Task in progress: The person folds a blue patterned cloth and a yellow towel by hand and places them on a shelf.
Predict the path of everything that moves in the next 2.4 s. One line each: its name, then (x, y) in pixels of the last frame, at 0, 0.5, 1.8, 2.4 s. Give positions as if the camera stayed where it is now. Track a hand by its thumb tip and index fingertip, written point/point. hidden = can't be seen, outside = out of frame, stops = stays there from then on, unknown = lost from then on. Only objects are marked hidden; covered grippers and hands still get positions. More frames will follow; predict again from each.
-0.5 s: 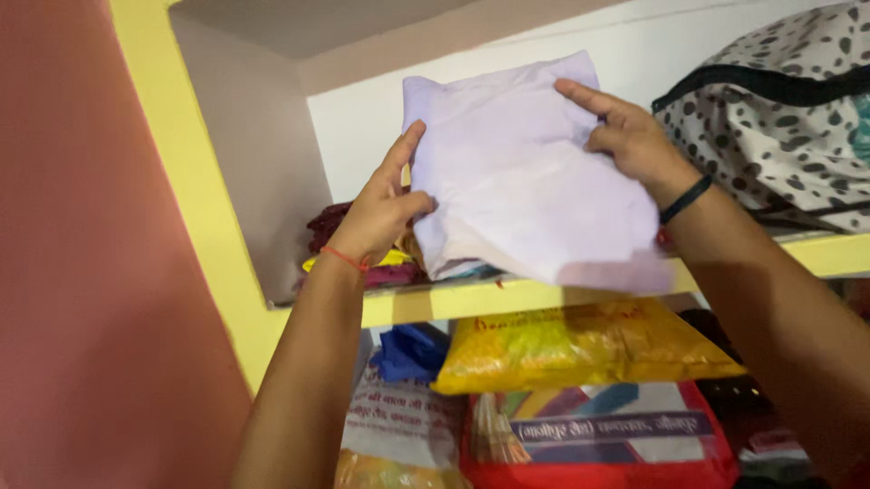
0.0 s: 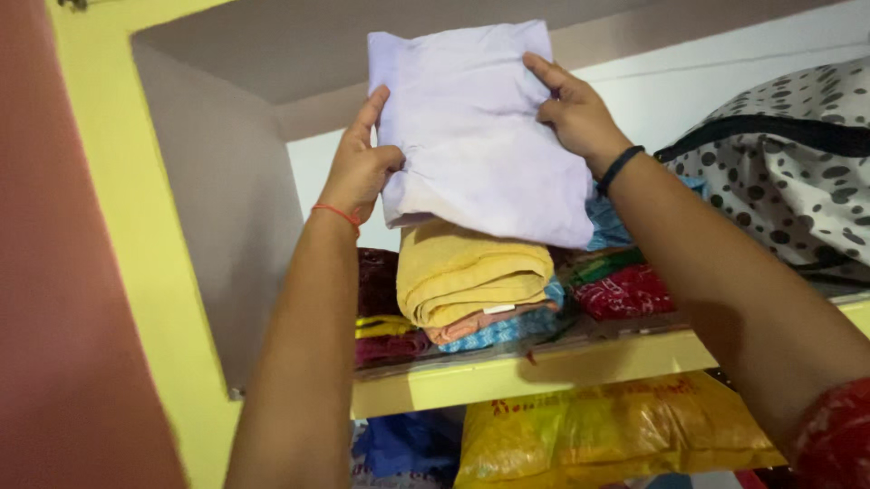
folded lavender cloth: (478, 136) (482, 203) (493, 204) hidden
left hand: (397, 162)/(385, 95) (411, 205)/(407, 197) (649, 385)/(639, 340) unknown
right hand: (542, 116)/(524, 63) (521, 182)/(521, 177) (819, 387)/(788, 345) unknown

